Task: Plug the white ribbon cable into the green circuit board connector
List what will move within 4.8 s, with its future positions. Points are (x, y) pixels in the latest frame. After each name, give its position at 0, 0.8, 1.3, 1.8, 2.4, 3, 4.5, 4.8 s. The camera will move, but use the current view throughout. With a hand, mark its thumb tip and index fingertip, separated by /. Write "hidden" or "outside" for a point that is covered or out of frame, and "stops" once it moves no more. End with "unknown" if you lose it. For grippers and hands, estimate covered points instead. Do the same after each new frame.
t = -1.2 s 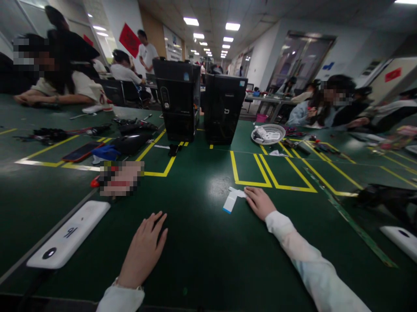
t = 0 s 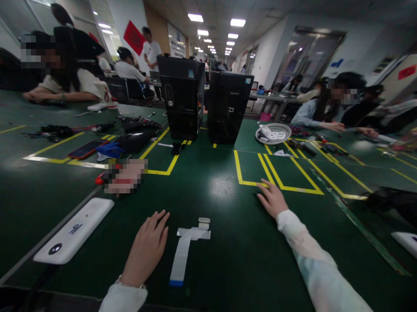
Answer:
white ribbon cable: (185, 243) (185, 243) (185, 243) (185, 243) (185, 243) (185, 243) (203, 222) (202, 222)
long green circuit board: (345, 209) (340, 206) (321, 224) (266, 207) (204, 199) (200, 199) (203, 201) (203, 201)
left hand: (167, 229)/(169, 213) (168, 229)/(168, 214) (169, 229)/(168, 213) (168, 229)/(168, 213) (169, 229)/(169, 213) (169, 229)/(169, 213) (226, 237)/(228, 220) (226, 235)/(227, 219)
right hand: (260, 195)/(257, 185) (331, 208)/(340, 211) (326, 235)/(326, 226) (275, 224)/(270, 211) (215, 218)/(211, 203) (234, 215)/(228, 202) (231, 221)/(225, 207) (231, 221)/(225, 208)

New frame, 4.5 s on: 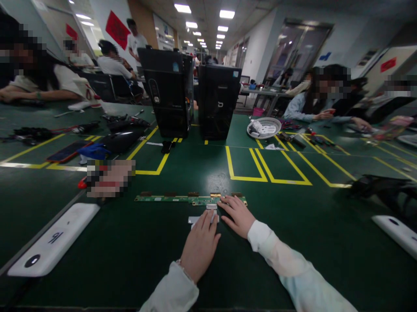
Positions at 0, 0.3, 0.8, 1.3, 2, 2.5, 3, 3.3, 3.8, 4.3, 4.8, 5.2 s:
white ribbon cable: (195, 220) (194, 220) (193, 219) (191, 218) (197, 227) (198, 227) (210, 232) (254, 245) (291, 238) (299, 201) (303, 187) (303, 187)
long green circuit board: (192, 199) (191, 200) (192, 199) (191, 200) (191, 199) (190, 199) (203, 204) (249, 215) (311, 229) (320, 201) (324, 189) (325, 192)
left hand: (217, 233)/(219, 216) (218, 231)/(219, 215) (215, 229)/(219, 215) (215, 225)/(219, 214) (159, 233)/(164, 218) (166, 230)/(170, 214) stops
right hand: (223, 217)/(217, 204) (223, 217)/(217, 204) (224, 217)/(217, 205) (225, 217)/(217, 205) (224, 216)/(217, 204) (214, 227)/(206, 210) (229, 235)/(221, 218) (274, 251)/(265, 233) (316, 257)/(311, 242) (316, 212)/(319, 207) (317, 197)/(320, 197) (317, 198)/(321, 197)

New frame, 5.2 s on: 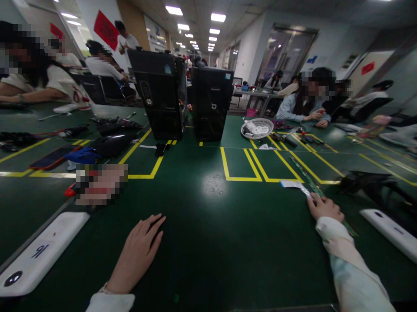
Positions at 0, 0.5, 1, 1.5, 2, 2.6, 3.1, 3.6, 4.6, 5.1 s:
white ribbon cable: (296, 185) (294, 189) (252, 187) (195, 210) (182, 237) (179, 243) stops
long green circuit board: (314, 186) (314, 186) (314, 186) (314, 186) (314, 186) (314, 186) (314, 186) (316, 187) (295, 206) (274, 205)
right hand: (310, 195)/(313, 194) (310, 196)/(312, 195) (266, 192)/(262, 186) (212, 208)/(207, 201) (206, 236)/(197, 222) (220, 221)/(212, 206) (295, 189)/(300, 181) (306, 193)/(315, 193) (314, 221)/(324, 219) (300, 221)/(304, 213)

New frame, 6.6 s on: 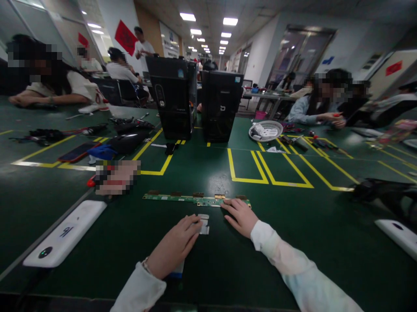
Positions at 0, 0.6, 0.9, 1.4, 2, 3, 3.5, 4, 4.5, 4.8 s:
white ribbon cable: (203, 228) (194, 224) (194, 223) (194, 222) (193, 221) (198, 229) (223, 238) (283, 249) (306, 220) (309, 200)
long green circuit board: (197, 200) (197, 200) (196, 200) (196, 200) (195, 200) (193, 199) (213, 205) (284, 219) (327, 221) (327, 201)
left hand: (196, 234)/(206, 222) (217, 238)/(218, 220) (217, 238)/(217, 219) (217, 233)/(218, 218) (217, 231)/(219, 215) (180, 231)/(185, 217) stops
right hand: (225, 216)/(220, 206) (224, 221)/(218, 209) (224, 221)/(218, 209) (226, 222)/(218, 209) (226, 220)/(218, 208) (215, 229)/(209, 213) (240, 234)/(231, 220) (307, 260)/(298, 241) (319, 236)/(330, 231) (320, 211)/(330, 214)

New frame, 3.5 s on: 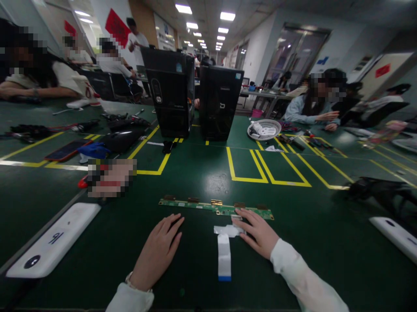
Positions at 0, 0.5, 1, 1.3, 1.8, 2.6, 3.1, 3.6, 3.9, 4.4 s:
white ribbon cable: (223, 238) (283, 247) (304, 218) (308, 199) (307, 195) (258, 185) (193, 216) (180, 244) stops
long green circuit board: (216, 208) (289, 221) (329, 221) (329, 201) (331, 197) stops
left hand: (180, 235)/(185, 218) (180, 235)/(184, 218) (180, 235)/(184, 218) (180, 235)/(184, 218) (180, 235)/(184, 218) (177, 234)/(183, 221) (160, 227)/(163, 215) stops
right hand: (242, 234)/(232, 220) (307, 258)/(298, 240) (318, 234)/(327, 229) (318, 210)/(328, 212) (317, 201)/(323, 205) (269, 190)/(269, 185) (211, 219)/(206, 206) (203, 255)/(191, 227) (207, 240)/(196, 218) (280, 187)/(284, 181)

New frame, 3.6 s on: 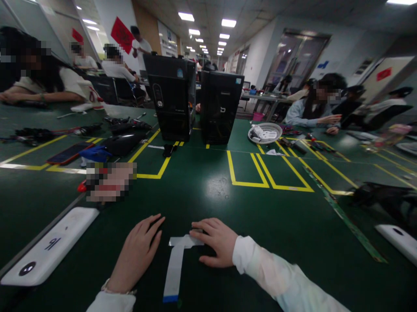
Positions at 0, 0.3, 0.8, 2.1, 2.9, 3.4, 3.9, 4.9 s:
white ribbon cable: (179, 250) (179, 251) (180, 250) (180, 250) (180, 250) (180, 250) (180, 250) (179, 236)
long green circuit board: (334, 205) (334, 205) (334, 205) (305, 215) (274, 207) (231, 206) (192, 202) (198, 206)
left hand: (161, 234)/(164, 218) (160, 233)/(164, 218) (161, 233)/(164, 218) (161, 233)/(163, 218) (161, 233)/(163, 218) (161, 233)/(163, 218) (162, 234)/(166, 219) (208, 251)/(212, 232)
right hand: (201, 263)/(190, 233) (206, 248)/(195, 224) (281, 192)/(286, 186) (317, 238)/(322, 227) (304, 235)/(303, 221) (267, 230)/(261, 212) (232, 224)/(226, 209) (227, 222)/(219, 209)

